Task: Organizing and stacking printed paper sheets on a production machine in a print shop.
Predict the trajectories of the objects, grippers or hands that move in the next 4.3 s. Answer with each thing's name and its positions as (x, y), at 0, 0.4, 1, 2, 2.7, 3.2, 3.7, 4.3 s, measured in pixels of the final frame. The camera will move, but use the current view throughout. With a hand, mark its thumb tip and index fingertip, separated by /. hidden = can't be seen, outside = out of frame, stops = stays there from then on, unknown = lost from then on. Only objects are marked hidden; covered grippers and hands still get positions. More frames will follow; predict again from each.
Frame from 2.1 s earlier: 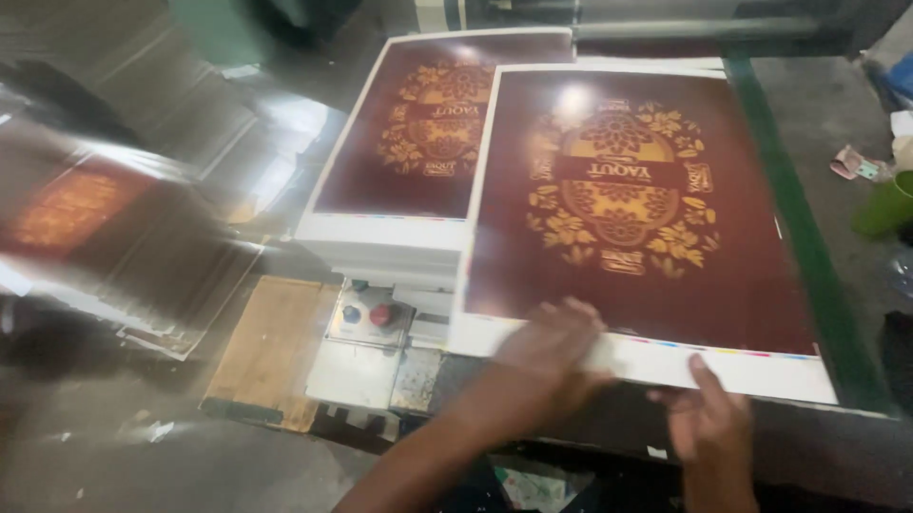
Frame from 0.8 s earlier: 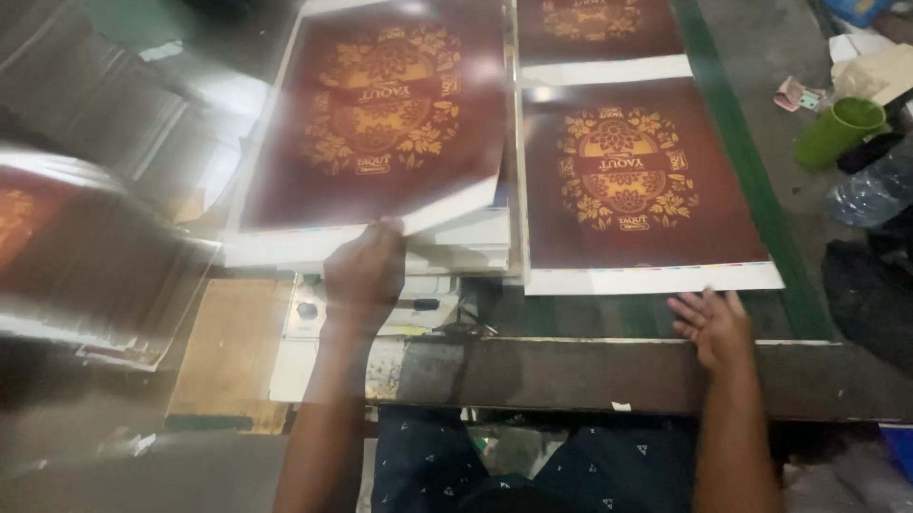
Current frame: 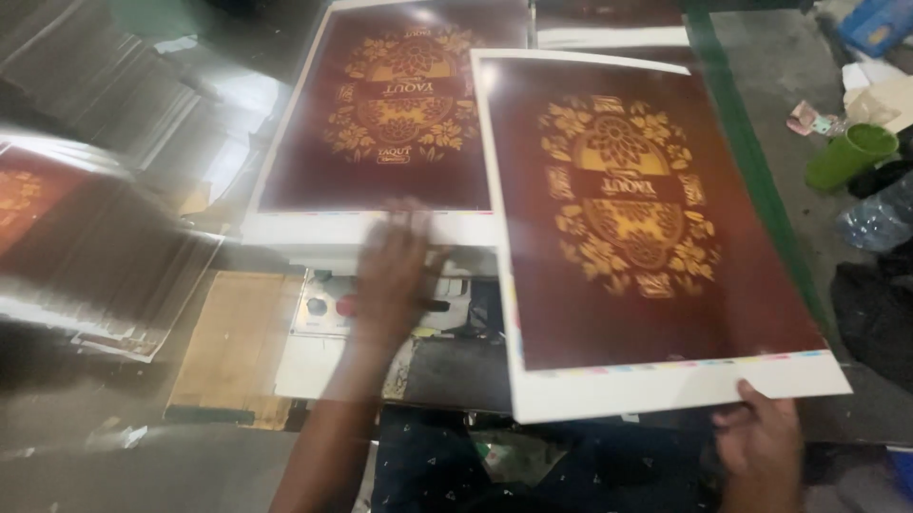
maroon and gold printed sheet: (656, 149) (653, 93) (653, 93) hidden hidden hidden hidden hidden
maroon and gold printed sheet: (635, 214) (691, 275) (675, 254) hidden (643, 118) (643, 118) hidden hidden
maroon and gold printed sheet: (399, 103) (414, 114) (449, 145) (642, 212) (687, 283) (703, 241) (758, 173) (758, 173)
maroon and gold printed sheet: hidden hidden hidden (403, 99) (420, 98) (469, 150) (480, 162) (584, 212)
left hand: (449, 259)/(441, 247) (424, 260)/(409, 233) (431, 276)/(433, 264) (460, 270)/(467, 264) (379, 189)/(398, 189) (439, 275)/(447, 263) (479, 300)/(477, 292) (495, 298)/(503, 272)
right hand: (740, 383)/(747, 363) (808, 449)/(816, 443) (759, 379)/(773, 365) (741, 375)/(754, 349) (792, 460)/(804, 441) (769, 402)/(781, 390) (738, 373)/(752, 354) (711, 355)/(717, 329)

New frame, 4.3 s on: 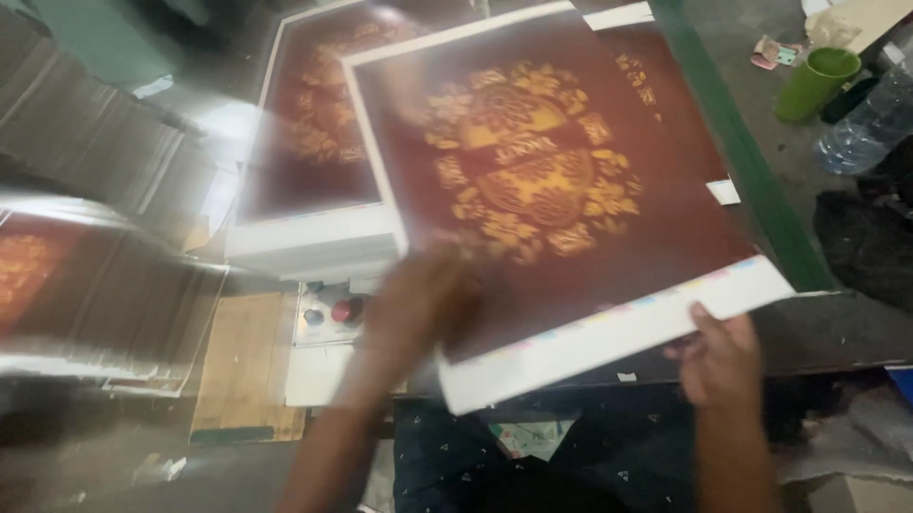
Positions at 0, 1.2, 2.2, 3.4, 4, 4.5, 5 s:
maroon and gold printed sheet: (539, 185) (646, 233) (654, 118) (654, 118) hidden hidden hidden
maroon and gold printed sheet: (321, 111) (379, 158) (505, 192) (618, 225) (613, 170) stops
maroon and gold printed sheet: hidden hidden (340, 83) (369, 138) (392, 175) (501, 207) (675, 263)
maroon and gold printed sheet: hidden hidden hidden hidden (325, 34) (325, 34) (351, 127)
left hand: (465, 287)/(468, 260) (405, 295)/(413, 274) (537, 352)/(527, 302) (390, 260)/(394, 251) (461, 311)/(455, 294) (531, 377)/(532, 343) (399, 257)/(380, 204)
right hand: (692, 305)/(696, 278) (768, 357)/(780, 338) (655, 310)/(656, 285) (761, 367)/(774, 349) (699, 342)/(706, 319) (658, 319)/(659, 297) (833, 429)/(832, 400)

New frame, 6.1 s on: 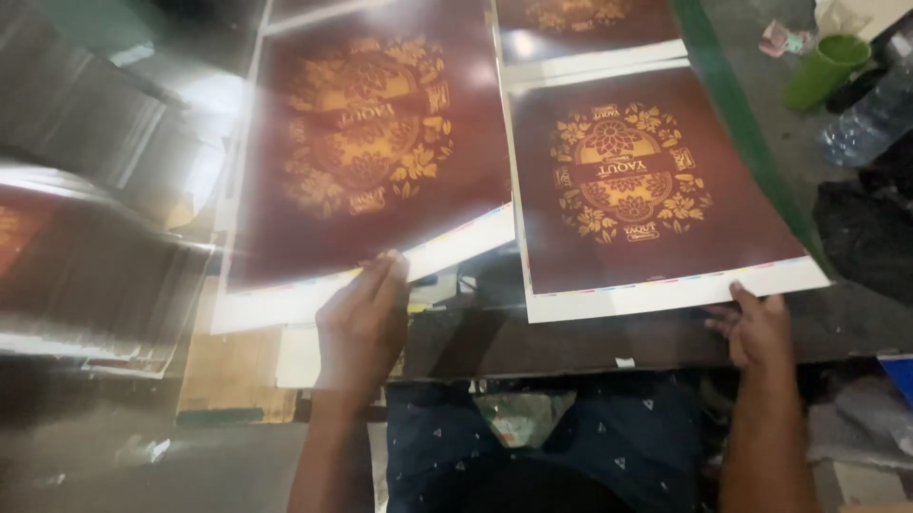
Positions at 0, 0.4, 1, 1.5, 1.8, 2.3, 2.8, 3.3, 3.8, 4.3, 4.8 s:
maroon and gold printed sheet: (635, 185) (561, 33) (561, 33) (561, 33) (561, 33) hidden hidden hidden hidden hidden hidden
maroon and gold printed sheet: (371, 143) (428, 209) (617, 214) (638, 224) (634, 209) (618, 166) (559, 20) (559, 20) (559, 20) (559, 20) hidden
maroon and gold printed sheet: hidden (264, 63) (264, 63) (327, 32) (380, 34) (378, 88) (491, 154) (606, 206) (640, 239) (620, 192) (553, 50)
maroon and gold printed sheet: hidden hidden hidden hidden hidden (292, 55) (292, 55) (292, 55) (311, 19) (400, 52) (458, 82)
left hand: (397, 281)/(400, 262) (551, 344)/(537, 319) (401, 231)/(365, 178) (317, 133)/(326, 137) (357, 208)/(358, 208) (393, 242)/(391, 230) (552, 333)/(559, 303) (384, 214)/(355, 155) (298, 140)/(311, 140) (378, 244)/(384, 225) (430, 263)/(430, 246)
right hand: (734, 286)/(743, 269) (630, 342)/(633, 306) (760, 360)/(768, 338) (759, 367)/(774, 354) (748, 351)/(766, 332) (727, 279)/(734, 261) (605, 296)/(591, 275) (761, 339)/(774, 320) (778, 384)/(778, 383) (740, 325)/(753, 312) (684, 318)/(692, 296)

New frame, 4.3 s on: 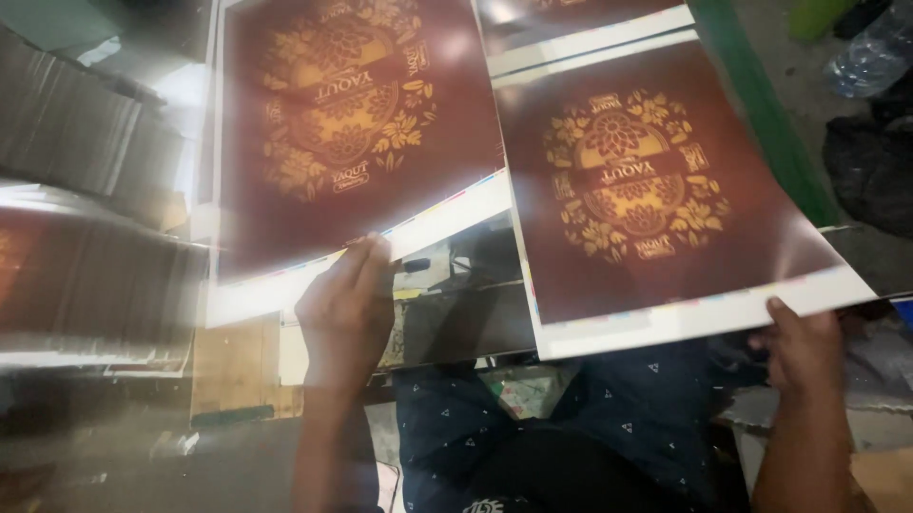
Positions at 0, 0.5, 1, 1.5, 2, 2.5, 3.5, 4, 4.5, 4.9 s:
maroon and gold printed sheet: (639, 185) (555, 36) (555, 36) (555, 36) (555, 36) (555, 36) hidden hidden hidden hidden
maroon and gold printed sheet: (349, 107) (430, 147) (526, 182) (674, 221) (663, 229) (628, 177) (466, 29) stops
maroon and gold printed sheet: hidden outside outside (304, 81) (324, 87) (328, 127) (558, 168) (607, 198) (645, 221) (642, 175)
maroon and gold printed sheet: hidden hidden hidden hidden hidden hidden (279, 63) (309, 63) (320, 98) (344, 95)
left hand: (379, 259)/(382, 238) (435, 275)/(433, 257) (510, 306)/(502, 250) (379, 218)/(347, 177) (337, 208)/(342, 192) (377, 252)/(377, 236) (397, 206)/(377, 178) (353, 200)/(338, 182) (380, 241)/(382, 222) (400, 247)/(390, 241)
right hand: (772, 304)/(785, 289) (711, 301)/(718, 276) (671, 287)/(666, 269) (826, 355)/(824, 337) (799, 367)/(809, 353) (735, 284)/(738, 269) (741, 280)/(750, 253) unknown

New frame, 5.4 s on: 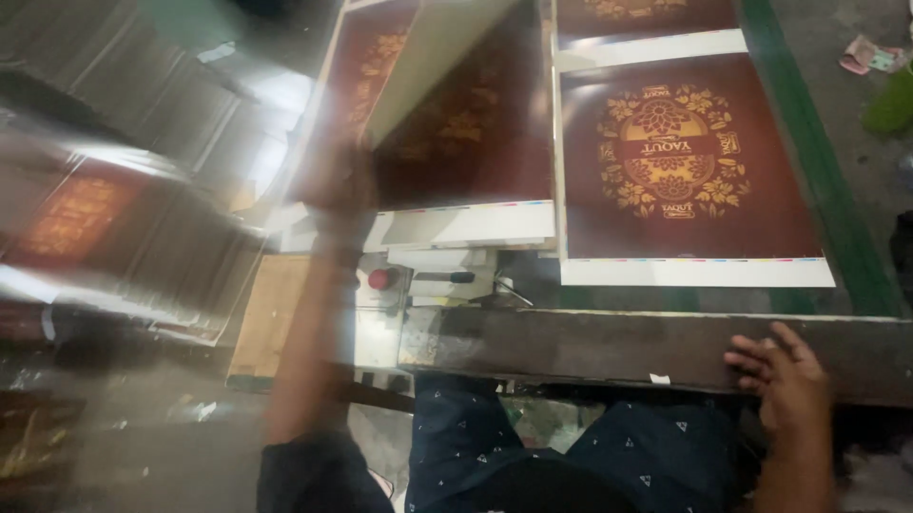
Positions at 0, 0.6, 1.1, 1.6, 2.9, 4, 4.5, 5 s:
maroon and gold printed sheet: (399, 71) (537, 186) (703, 244) (696, 258) (726, 95) (726, 95) hidden hidden
maroon and gold printed sheet: hidden (348, 138) (436, 100) (430, 111) (624, 212) (677, 240) (636, 85) (636, 85)
maroon and gold printed sheet: hidden hidden hidden hidden (397, 87) (436, 122) (452, 139) (614, 191)
left hand: (390, 160)/(390, 158) (565, 337)/(555, 303) (433, 230)/(430, 198) (424, 234)/(417, 215) (476, 262)/(467, 227) (426, 248)/(431, 236) (490, 292)/(487, 272) (526, 294)/(523, 265)
right hand: (769, 340)/(779, 325) (686, 321)/(685, 300) (862, 427)/(865, 415) (817, 420)/(834, 403) (761, 369)/(771, 352) (788, 400)/(798, 388) (761, 356)/(763, 338) (745, 350)/(766, 319)

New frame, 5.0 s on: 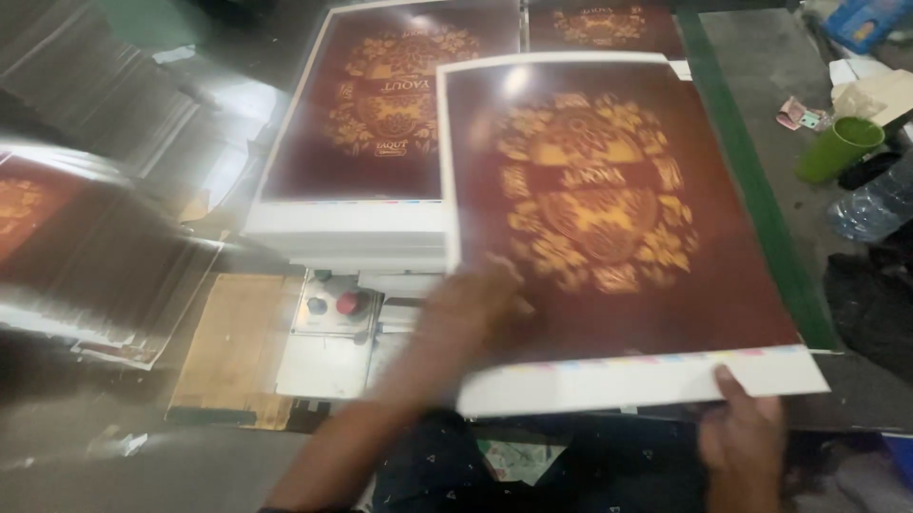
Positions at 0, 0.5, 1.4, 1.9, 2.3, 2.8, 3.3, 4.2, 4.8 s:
maroon and gold printed sheet: (602, 214) (684, 316) (663, 259) (705, 192) (705, 192) (705, 192) (705, 192) (705, 192) hidden
maroon and gold printed sheet: (388, 100) (403, 108) (461, 150) (518, 183) (580, 229) (669, 296) (680, 321) (659, 203) hidden
maroon and gold printed sheet: hidden hidden hidden (384, 95) (384, 95) (395, 114) (418, 144) (472, 153) (592, 207)
left hand: (515, 311)/(513, 282) (403, 234)/(397, 200) (426, 288)/(440, 265) (558, 358)/(565, 337) (460, 260)/(456, 236) (416, 233)/(402, 201) (428, 275)/(429, 257) (463, 296)/(461, 279) (488, 283)/(485, 263)
right hand: (716, 371)/(735, 341) (808, 467)/(808, 468) (769, 394)/(772, 381) (643, 370)/(638, 340) (700, 368)/(709, 350) (780, 434)/(784, 425) (805, 474)/(812, 464) (726, 364)/(741, 349) (706, 356)/(714, 339)

